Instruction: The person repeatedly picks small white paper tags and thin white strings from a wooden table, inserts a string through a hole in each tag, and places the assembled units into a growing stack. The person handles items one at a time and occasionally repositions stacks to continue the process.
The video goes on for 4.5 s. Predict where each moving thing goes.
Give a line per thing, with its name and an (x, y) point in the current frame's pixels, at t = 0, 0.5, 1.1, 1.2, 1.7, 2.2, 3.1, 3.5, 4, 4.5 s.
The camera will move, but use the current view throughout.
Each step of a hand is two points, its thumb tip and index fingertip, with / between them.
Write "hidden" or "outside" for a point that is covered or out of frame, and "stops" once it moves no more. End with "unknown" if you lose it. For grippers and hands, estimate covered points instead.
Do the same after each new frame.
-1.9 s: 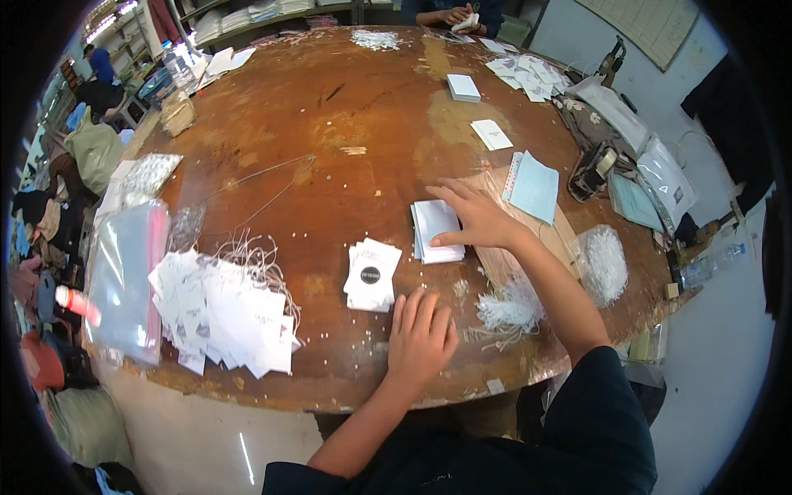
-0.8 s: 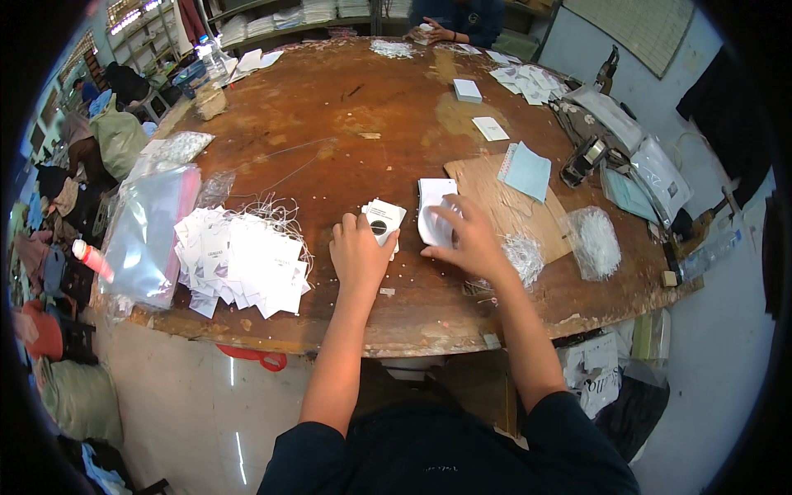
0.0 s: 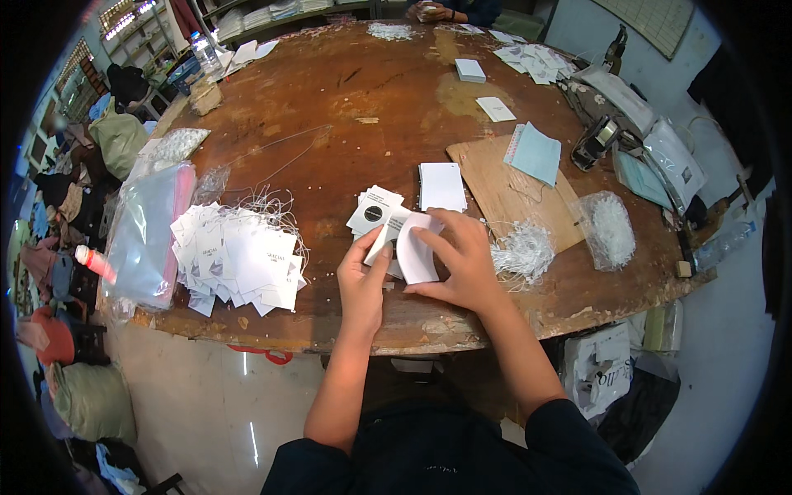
blank white paper tag: (417, 250) (412, 258) (424, 254) (423, 253) (424, 254) (429, 258) (420, 258) (419, 258) (398, 283) (402, 301)
thin white string: hidden hidden hidden hidden hidden hidden hidden hidden (488, 218) (470, 227)
left hand: (387, 248)/(379, 225) (391, 246)/(395, 224) (401, 249)/(398, 241) (402, 248)/(398, 243) (396, 247)/(393, 244) (399, 252)/(398, 251) (414, 246)/(416, 240) (414, 245)/(415, 241) (393, 269)/(396, 264) (396, 284)/(404, 279)
right hand: (410, 287)/(417, 232) (419, 264)/(427, 218) (435, 236)/(433, 240) (436, 235)/(434, 237) (445, 225)/(417, 229) (450, 221)/(423, 214) (428, 242)/(419, 240) (429, 242)/(420, 241) (499, 218)/(496, 208) (475, 229)/(471, 219)

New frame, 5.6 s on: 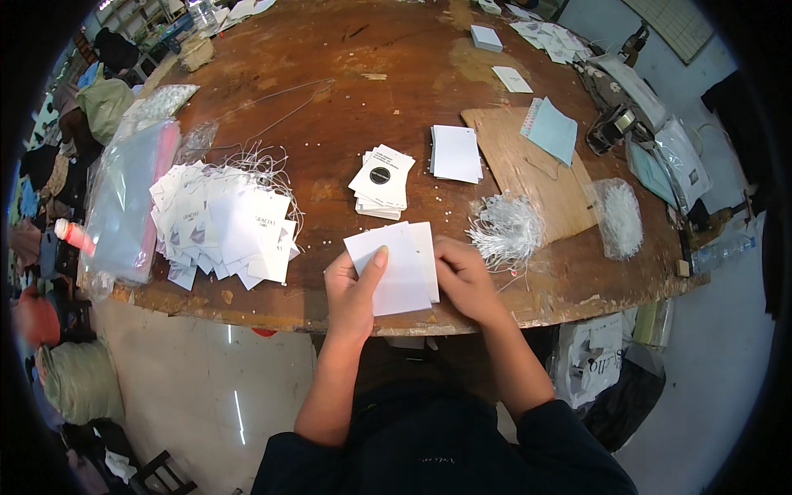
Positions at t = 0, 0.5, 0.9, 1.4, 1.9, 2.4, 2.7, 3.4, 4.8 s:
blank white paper tag: (391, 269) (402, 262) (401, 259) (403, 249) (285, 237) (274, 237) stops
thin white string: hidden (430, 238) (421, 235) (429, 233) (325, 186) (309, 183) stops
blank white paper tag: (455, 152) (455, 152) (455, 152) (455, 152) (455, 152) (455, 152) (458, 150) (478, 135) (412, 240)
tag with black round logo: (380, 176) (380, 176) (380, 176) (380, 176) (380, 176) (380, 176) (382, 173) (467, 216) hidden
left hand: (380, 251)/(386, 241) (397, 251)/(393, 240) (397, 251)/(393, 247) (412, 268)/(418, 257) (285, 222)/(262, 198) (393, 186)/(365, 173) (389, 188)/(360, 172) (440, 222)/(426, 198) (369, 226)/(398, 209)
right hand: (430, 260)/(425, 256) (439, 240)/(443, 239) (424, 240)/(430, 234) (434, 241)/(426, 245) (465, 176)/(475, 177) (437, 174)/(460, 158) (442, 175)/(461, 158) (466, 160)/(481, 143) (413, 286)/(413, 253)

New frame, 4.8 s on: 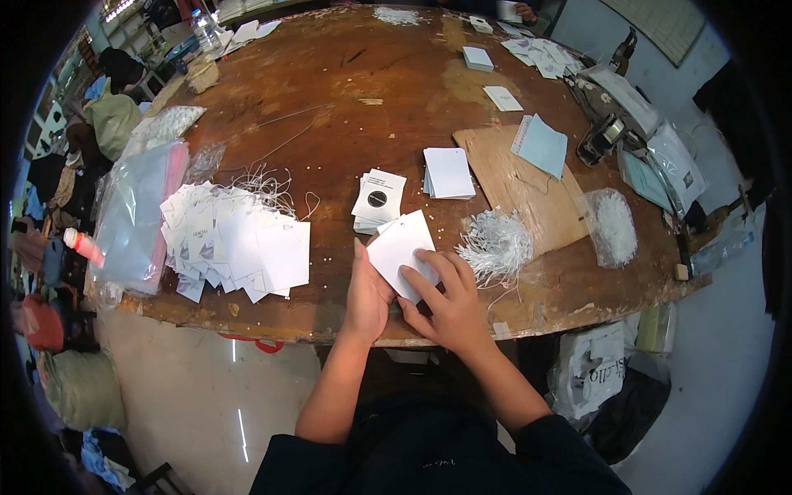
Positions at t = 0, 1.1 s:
blank white paper tag: (405, 255) (359, 274)
left hand: (366, 243)/(394, 227) (291, 254)/(255, 246)
right hand: (408, 299)/(407, 268) (378, 271)/(381, 268)

